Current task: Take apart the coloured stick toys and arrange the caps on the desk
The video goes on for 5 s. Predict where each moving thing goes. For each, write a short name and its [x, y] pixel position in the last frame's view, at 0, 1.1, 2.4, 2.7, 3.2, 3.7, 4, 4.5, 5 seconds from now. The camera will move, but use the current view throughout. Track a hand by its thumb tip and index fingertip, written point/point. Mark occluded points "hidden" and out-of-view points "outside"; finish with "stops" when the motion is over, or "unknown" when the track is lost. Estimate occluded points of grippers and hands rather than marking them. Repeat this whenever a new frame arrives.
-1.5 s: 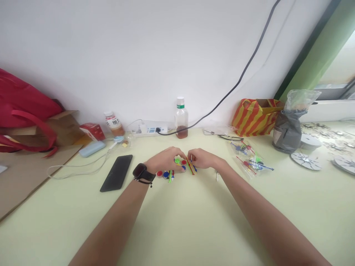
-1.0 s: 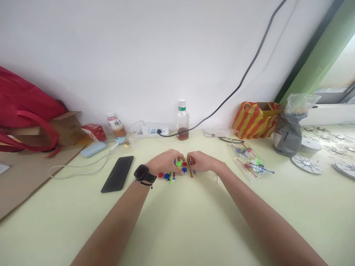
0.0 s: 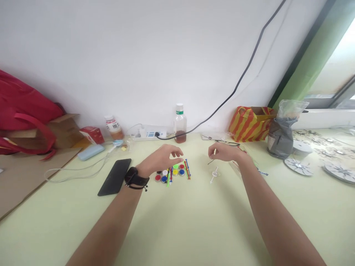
black plastic stick: [211, 161] [187, 195] [197, 185] stops
black round cap: hidden [185, 186] [175, 181] hidden hidden hidden [176, 179] stops
white plastic stick: [214, 176] [214, 176] hidden [214, 164] [187, 180] [186, 185] [190, 201] [191, 199] [203, 174]
white round cap: [215, 174] [215, 174] hidden hidden [184, 180] [185, 187] [186, 197] stops
left hand: [184, 159]/[183, 158] [185, 191]/[187, 187] [176, 184]/[180, 180] [180, 185]/[185, 180] [181, 185]/[179, 170] [184, 192]/[188, 188] [186, 199]/[189, 200] [187, 199]/[192, 200] [187, 196]/[188, 197]
right hand: [214, 158]/[212, 159] [187, 189]/[187, 186] [217, 176]/[209, 175] [211, 166]/[206, 166] [192, 185]/[189, 179] [186, 187]/[187, 188] [190, 197]/[190, 194] [189, 197]/[187, 192] [205, 178]/[199, 169]

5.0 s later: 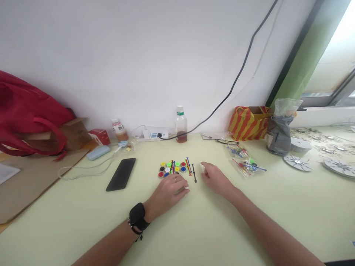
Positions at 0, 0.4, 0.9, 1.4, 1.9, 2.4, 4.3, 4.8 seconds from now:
black plastic stick: [194, 173] [194, 173] [195, 173] [193, 165] [189, 168] stops
white plastic stick: [202, 170] [199, 171] hidden hidden hidden [192, 167] stops
white round cap: [187, 188] [186, 177] [184, 173] stops
clear plastic bag of toys: [243, 161] [243, 161] [243, 161] [243, 161] [243, 161] [245, 159] [240, 146] [240, 146]
white plastic stick: hidden hidden hidden hidden hidden hidden [211, 155] [221, 156]
blue plastic stick: [256, 168] [256, 168] [256, 168] [256, 168] [256, 168] [256, 168] [256, 168] [213, 165]
left hand: [188, 189]/[189, 190] [186, 188]/[189, 179] [185, 188]/[190, 180] [185, 188]/[189, 186] [184, 187]/[187, 185] [192, 207]/[190, 209] [192, 201]/[191, 208] [201, 194]/[198, 202]
right hand: [205, 174]/[199, 166] [203, 174]/[198, 175] [200, 176]/[194, 178] [199, 172]/[191, 169] [196, 176]/[186, 168] [221, 162]/[225, 156] [240, 126]/[247, 120] [209, 167]/[206, 166]

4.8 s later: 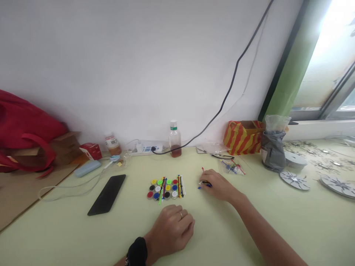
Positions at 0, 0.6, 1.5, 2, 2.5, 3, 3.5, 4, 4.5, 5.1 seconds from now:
white plastic stick: [215, 175] [225, 176] [194, 163] [200, 181] stops
white round cap: hidden hidden [192, 164] [185, 180] [185, 182] [185, 182] [185, 181] stops
blue plastic stick: [206, 185] [217, 191] [217, 191] [217, 191] [204, 174] [194, 159] [206, 185] stops
blue round cap: [208, 184] [217, 189] [217, 189] [217, 189] [204, 173] [194, 161] [190, 179] stops
red plastic stick: [203, 171] [203, 171] [203, 171] [203, 171] [203, 171] [203, 171] [203, 171] [225, 178] [210, 161] [207, 158]
red round cap: hidden hidden hidden hidden hidden hidden [225, 179] [226, 177] [212, 163] [207, 158]
left hand: [192, 221]/[188, 231] [181, 165]/[180, 164] [191, 173]/[192, 168] [187, 185]/[185, 182] [192, 172]/[191, 169] [195, 168]/[196, 167] [193, 184]/[192, 183] [194, 182]/[193, 181] [186, 187]/[186, 180] [187, 184]/[188, 180]
right hand: [203, 186]/[200, 185] [226, 182]/[222, 184] [194, 171]/[193, 169] [216, 188]/[216, 183] [207, 178]/[204, 173] [196, 164]/[196, 164] [219, 173]/[214, 172] [226, 175]/[225, 175] [210, 157]/[212, 159] [207, 157]/[210, 157]

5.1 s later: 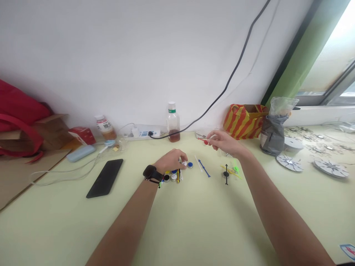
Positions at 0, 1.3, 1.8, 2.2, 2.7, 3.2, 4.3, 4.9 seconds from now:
red plastic stick: [207, 141] [203, 145] [193, 149] [202, 157] [203, 164] stops
red round cap: [206, 142] [202, 147] [192, 149] [194, 167] hidden hidden [186, 169] [186, 169]
black plastic stick: [226, 174] [226, 174] [226, 174] [226, 174] [226, 174] [227, 177] [201, 146] [200, 141]
black round cap: [226, 174] [226, 174] [226, 174] [226, 174] [226, 174] [226, 174] [198, 144] [195, 154]
left hand: [185, 167]/[186, 164] [191, 157]/[190, 148] [195, 153]/[194, 152] [197, 172]/[199, 169] [189, 175]/[189, 167] [188, 172]/[187, 165] [201, 150]/[197, 145] [198, 157]/[193, 157]
right hand: [207, 141]/[209, 141] [203, 146]/[202, 146] [193, 152]/[193, 151] [203, 158]/[201, 154] [219, 165]/[223, 161] [226, 177]/[225, 170] [199, 145]/[197, 145] [202, 146]/[198, 147]

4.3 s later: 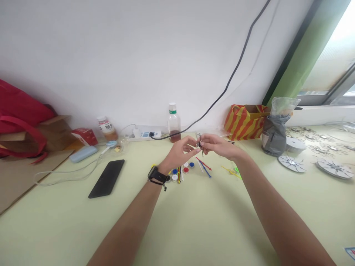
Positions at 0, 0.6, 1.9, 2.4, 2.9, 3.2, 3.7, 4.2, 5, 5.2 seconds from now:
black plastic stick: [201, 146] [201, 142] hidden hidden hidden hidden [208, 162] stops
black round cap: [199, 144] [196, 154] [194, 174] [192, 172] [193, 168] stops
yellow plastic stick: [230, 171] [230, 171] [230, 171] [230, 171] [230, 171] [230, 171] [230, 171] [234, 173] [201, 144] [200, 141]
yellow round cap: [231, 171] [231, 171] [231, 171] [231, 171] [231, 171] [231, 171] [231, 171] [234, 173] [200, 146] [198, 144]
left hand: [201, 150]/[198, 146] [199, 157]/[194, 157] [187, 169]/[187, 165] [187, 171]/[186, 165] [188, 170]/[187, 164] [189, 170]/[187, 164] [189, 160]/[187, 155] [187, 158]/[186, 154] [201, 147]/[205, 144] [197, 144]/[201, 140]
right hand: [200, 145]/[198, 145] [203, 146]/[199, 147] [200, 174]/[201, 175] [194, 177]/[193, 166] [195, 173]/[194, 165] [195, 173]/[194, 165] [204, 155]/[202, 155] [232, 174]/[232, 170] [200, 145]/[196, 137] [198, 144]/[195, 136]

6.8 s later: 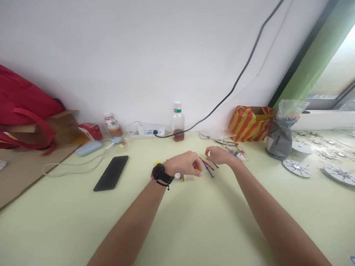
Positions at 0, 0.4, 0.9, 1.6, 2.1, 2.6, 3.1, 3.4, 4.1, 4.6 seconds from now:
yellow plastic stick: [207, 154] [208, 155] [208, 163] [210, 168] stops
yellow round cap: [198, 171] [196, 182] [193, 179] [189, 175] stops
green plastic stick: [241, 174] [241, 174] [241, 174] [241, 174] [235, 163] [203, 145] [211, 143] [214, 156] [213, 159] [206, 162]
green round cap: [241, 170] [241, 170] [241, 170] [241, 170] [236, 164] [202, 148] [200, 157] [203, 172] [200, 174] [199, 176]
left hand: [200, 176]/[201, 176] [194, 185]/[197, 185] [189, 179]/[192, 178] [190, 177]/[190, 173] [193, 171]/[191, 167] [210, 152]/[207, 147] [206, 160]/[200, 158] [206, 180]/[206, 177] [200, 179]/[203, 174] [201, 175]/[202, 165]
right hand: [209, 158]/[206, 157] [202, 164]/[207, 157] [205, 164]/[203, 159] [242, 174]/[250, 173] [237, 169]/[236, 165] [205, 150]/[204, 148] [210, 148]/[208, 146] [216, 163]/[213, 158] [219, 165]/[211, 159] [207, 169]/[205, 162]

